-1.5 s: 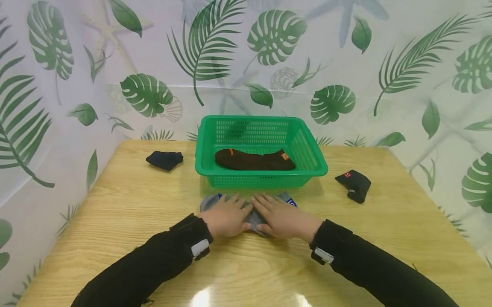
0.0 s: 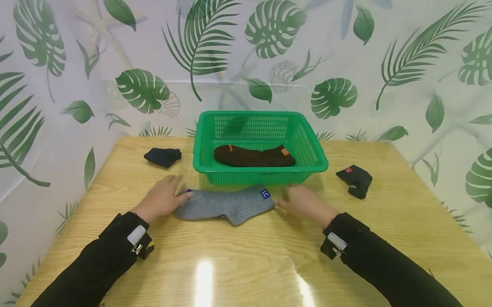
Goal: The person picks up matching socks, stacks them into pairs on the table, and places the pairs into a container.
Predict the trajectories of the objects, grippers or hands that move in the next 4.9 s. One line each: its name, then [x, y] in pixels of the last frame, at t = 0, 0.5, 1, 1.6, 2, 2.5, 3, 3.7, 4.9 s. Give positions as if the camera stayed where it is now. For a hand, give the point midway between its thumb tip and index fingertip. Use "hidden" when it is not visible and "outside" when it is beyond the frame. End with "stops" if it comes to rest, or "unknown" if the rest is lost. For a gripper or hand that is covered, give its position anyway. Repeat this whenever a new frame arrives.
pair of gray socks: [227, 205] [225, 206] [245, 174] [259, 140] [259, 147] [257, 153] stops
navy sock with red logo: [162, 157] [162, 157] [162, 157] [162, 157] [162, 157] [162, 157] [162, 157] [193, 181] [267, 204]
left hand: [205, 186] [194, 198] [206, 162] [230, 123] [231, 130] [234, 132] [214, 135] [205, 187] [248, 199]
right hand: [285, 199] [275, 197] [298, 165] [297, 138] [298, 143] [293, 153] [272, 158] [249, 215] [279, 180]

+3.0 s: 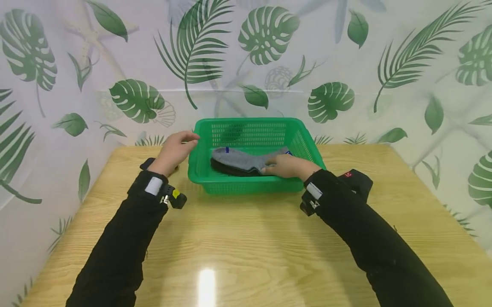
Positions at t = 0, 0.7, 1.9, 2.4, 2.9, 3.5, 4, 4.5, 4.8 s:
navy sock with red logo: [148, 163] [187, 192] [257, 224] [252, 236] [243, 240] [240, 244] stops
navy sock with red logo: [359, 182] [359, 182] [359, 182] [359, 182] [359, 182] [359, 182] [359, 182] [342, 192] [333, 198]
left hand: [210, 143] [202, 196] [245, 207] [264, 247] [240, 237] [229, 245] [219, 241] [210, 222] [223, 222]
right hand: [269, 164] [246, 224] [275, 188] [269, 207] [276, 223] [267, 240] [270, 237] unknown

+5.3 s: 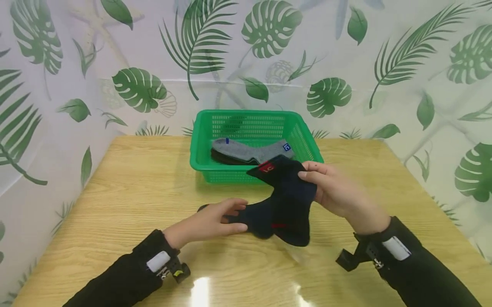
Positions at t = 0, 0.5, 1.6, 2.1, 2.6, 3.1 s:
navy sock with red logo: [254, 217] [254, 217] [254, 217] [254, 217] [254, 217] [244, 225]
navy sock with red logo: [291, 193] [269, 191] [247, 213] stops
left hand: [254, 210] [250, 197] [224, 202] [225, 202] [222, 199] [218, 210]
right hand: [302, 174] [306, 168] [286, 200] [286, 204] stops

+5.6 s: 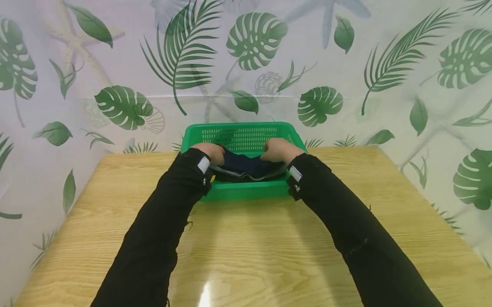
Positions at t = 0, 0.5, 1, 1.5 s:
left hand: [233, 159] [238, 177] [238, 178] unknown
right hand: [269, 158] [254, 178] [262, 169] unknown

